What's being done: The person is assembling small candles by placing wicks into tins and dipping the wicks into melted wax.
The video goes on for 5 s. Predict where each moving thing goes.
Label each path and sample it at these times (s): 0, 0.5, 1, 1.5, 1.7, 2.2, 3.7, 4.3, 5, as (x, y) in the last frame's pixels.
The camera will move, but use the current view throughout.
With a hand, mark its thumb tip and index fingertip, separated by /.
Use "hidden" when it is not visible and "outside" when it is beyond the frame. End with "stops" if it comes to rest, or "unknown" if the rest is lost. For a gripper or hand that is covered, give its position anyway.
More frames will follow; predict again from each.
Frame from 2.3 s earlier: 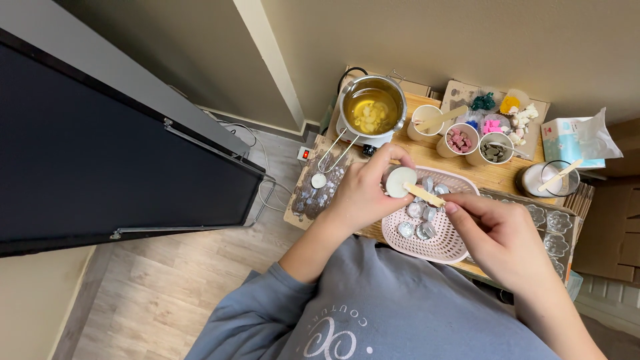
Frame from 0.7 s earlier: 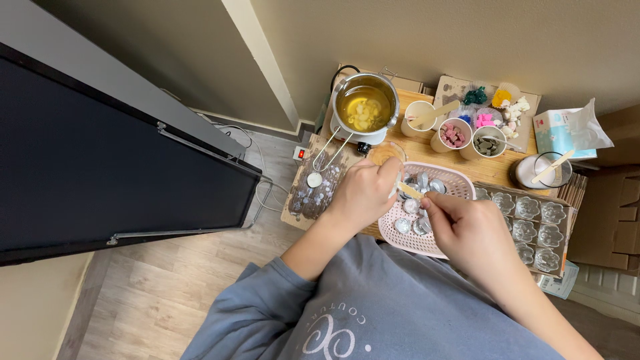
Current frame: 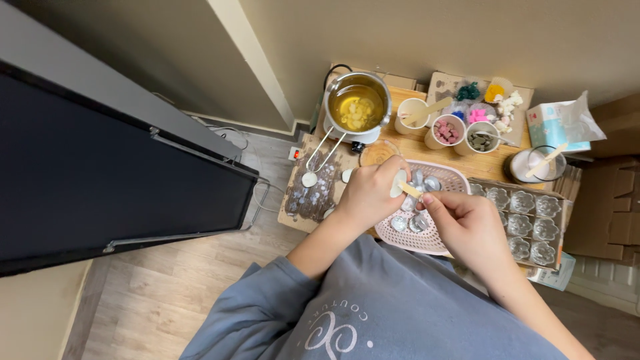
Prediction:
wooden craft stick: (410, 190) (426, 197) (433, 214) (438, 221) (439, 225) (440, 220) (429, 195) (430, 193) (442, 185)
white tealight in metal tin: (398, 183) (414, 189) hidden hidden hidden (437, 214) (361, 192) (333, 184) hidden
tealight in metal tin: (347, 176) (347, 176) (347, 176) (347, 176) (347, 176) (347, 176) (347, 176) (347, 176) (364, 173)
left hand: (409, 187)/(405, 175) (416, 192)/(420, 178) (420, 204)/(432, 192) (427, 213)/(435, 202) (424, 211)/(430, 206) (442, 215)/(444, 206) (370, 204)/(366, 181) (337, 196)/(321, 171) (369, 182)/(362, 162)
right hand: (426, 200)/(423, 201) (446, 209)/(437, 222) (439, 230)/(444, 245) (447, 230)/(451, 251) (447, 231)/(452, 254) (450, 228)/(461, 247) (439, 210)/(431, 203) (439, 204)/(432, 198) (447, 199)/(445, 191)

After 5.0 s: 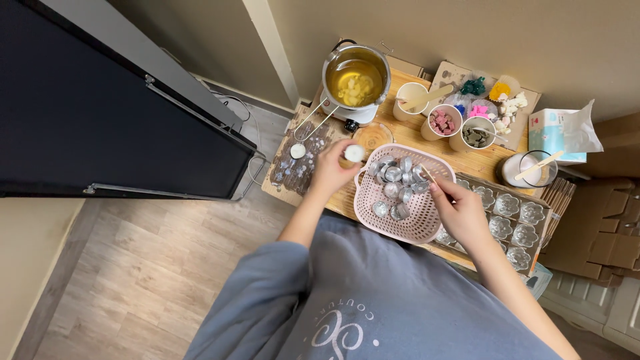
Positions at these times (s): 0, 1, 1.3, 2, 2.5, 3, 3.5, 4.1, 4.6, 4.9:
wooden craft stick: (429, 175) (439, 195) (433, 198) (421, 202) (419, 199) (418, 196) (410, 209) (408, 210) (409, 195) (406, 192)
tealight in metal tin: (354, 153) (416, 181) (416, 183) hidden hidden hidden hidden hidden hidden hidden
left hand: (359, 163)/(355, 143) (433, 195)/(431, 174) (426, 190)/(429, 170) (411, 178)/(421, 174) (404, 182)/(418, 175) (404, 177)/(418, 171) (411, 185)/(413, 181) (403, 188)/(416, 186) (400, 181)/(411, 169) (397, 182)/(406, 169)
right hand: (432, 188)/(432, 181) (461, 214)/(456, 213) (455, 212)/(445, 215) (438, 208)/(424, 220) (435, 207)/(425, 220) (436, 206)/(434, 223) (421, 221)/(420, 230) (418, 222)/(416, 231) (424, 206)/(412, 214) (418, 202)/(416, 222)

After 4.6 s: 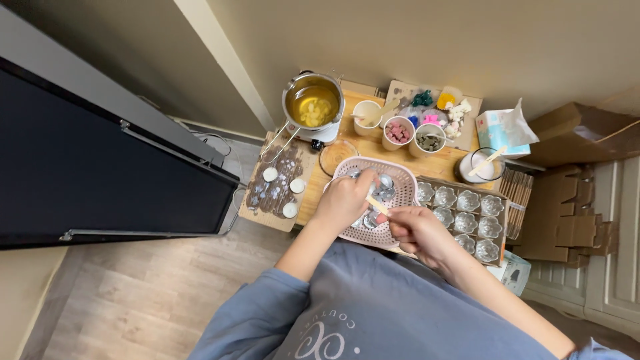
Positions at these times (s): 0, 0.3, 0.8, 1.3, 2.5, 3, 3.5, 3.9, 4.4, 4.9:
wooden craft stick: (377, 205) (376, 203) (378, 211) (377, 212) (383, 189) (377, 197) (375, 194) (378, 192) (376, 198) (374, 202)
left hand: (366, 193)/(373, 180) (364, 194)/(370, 181) (368, 193)/(371, 189) (366, 193)/(369, 190) (369, 164)/(377, 176) (369, 174)/(374, 184) (363, 169)/(375, 184) (370, 169)/(373, 173) (365, 174)/(373, 180) (365, 177)/(373, 184)
right hand: (392, 213)/(383, 222) (387, 210)/(389, 231) (385, 217)/(400, 238) (383, 217)/(387, 235) (391, 195)/(399, 218) (385, 200)/(392, 225) (385, 198)/(395, 222) (388, 200)/(391, 224) (386, 204)/(390, 228) (383, 209)/(387, 227)

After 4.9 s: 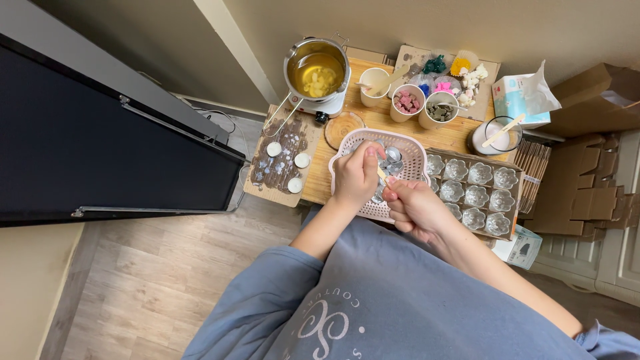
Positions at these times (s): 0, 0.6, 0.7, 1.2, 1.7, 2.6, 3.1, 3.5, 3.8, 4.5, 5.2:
wooden craft stick: (381, 174) (382, 161) (383, 160) (389, 160) (392, 161) (389, 148) (392, 142) (395, 138) (396, 135) (405, 129) (415, 124)
tealight in metal tin: hidden (376, 155) (377, 154) (383, 154) (385, 154) (380, 143) (375, 136) (384, 134) (385, 133) (382, 134) (389, 127)
left hand: (371, 146)/(380, 155) (365, 138)/(378, 150) (367, 138)/(381, 152) (375, 134)/(384, 151) (383, 135)/(384, 149) (369, 126)/(376, 133) (373, 118)/(380, 132) (376, 116)/(384, 128) (383, 115)/(390, 131) (382, 116)/(388, 140) (375, 116)/(394, 128)
right hand: (390, 181)/(394, 199) (387, 167)/(392, 184) (388, 168)/(393, 184) (393, 167)/(403, 179) (394, 166)/(407, 180) (393, 149)/(401, 165) (386, 141)/(401, 151) (397, 136)/(408, 159) (400, 136)/(412, 156) (394, 128)/(400, 124) (399, 129)/(407, 119)

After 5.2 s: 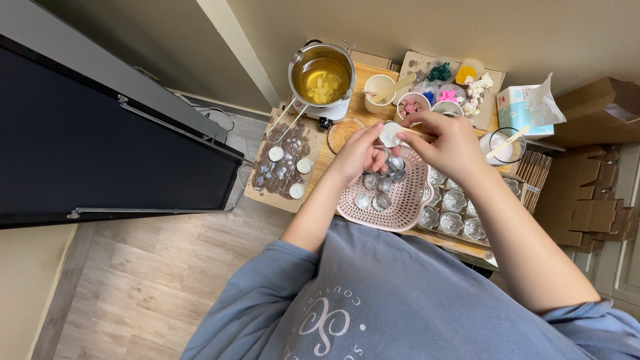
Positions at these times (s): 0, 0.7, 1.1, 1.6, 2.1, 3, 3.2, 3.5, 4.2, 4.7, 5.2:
wooden craft stick: (418, 132) (420, 159) (419, 163) (418, 169) (411, 169) (399, 168) (401, 168) (403, 159) (375, 70) (354, 71) (337, 72)
tealight in metal tin: (391, 134) (399, 153) (401, 164) (396, 163) (385, 172) (384, 172) (379, 168) (372, 166) (360, 162) (345, 163) (334, 154)
white wax disc: hidden hidden hidden hidden hidden hidden (380, 166) (385, 162) (358, 79) (341, 88) hidden
left hand: (377, 123)/(396, 135) (393, 161)/(397, 146) (394, 170)/(401, 154) (393, 171)/(399, 152) (380, 155)/(392, 164) (385, 157)/(394, 164) (379, 152)/(390, 162) (369, 144)/(386, 161) (351, 142)/(370, 157) (337, 146)/(354, 159) (325, 134)/(344, 149)
right hand: (401, 137)/(410, 126) (412, 159)/(419, 151) (416, 166)/(421, 161) (406, 172)/(412, 165) (388, 174)/(397, 171) (387, 175)/(395, 161) (385, 176)/(393, 162) (388, 164)/(398, 161) (357, 80)/(373, 75) (340, 92)/(349, 79) (341, 77)/(349, 68)

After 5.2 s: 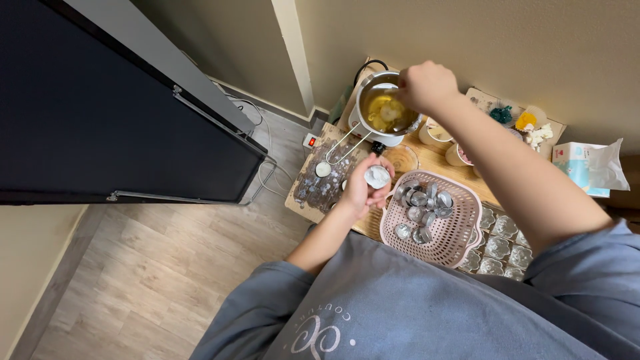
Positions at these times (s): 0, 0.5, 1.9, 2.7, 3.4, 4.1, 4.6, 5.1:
wooden craft stick: (390, 91) (410, 88) hidden (410, 77) (403, 84) (410, 78) (404, 91) (408, 86)
tealight in metal tin: (377, 177) (378, 98) hidden (389, 81) (388, 78) (392, 81) stops
left hand: (372, 155)/(389, 174) (374, 73)/(386, 98) (404, 95)/(392, 91) (389, 57)/(396, 75) (389, 56)/(398, 77) (393, 58)/(399, 76) (395, 62)/(399, 83) (398, 58)/(391, 77)
right hand: (394, 97)/(403, 90) (436, 98)/(429, 87) (414, 113)/(408, 109) (423, 89)/(425, 86) (418, 100)/(416, 90) (424, 91)/(422, 86) (419, 101)/(417, 99) (422, 102)/(423, 101)

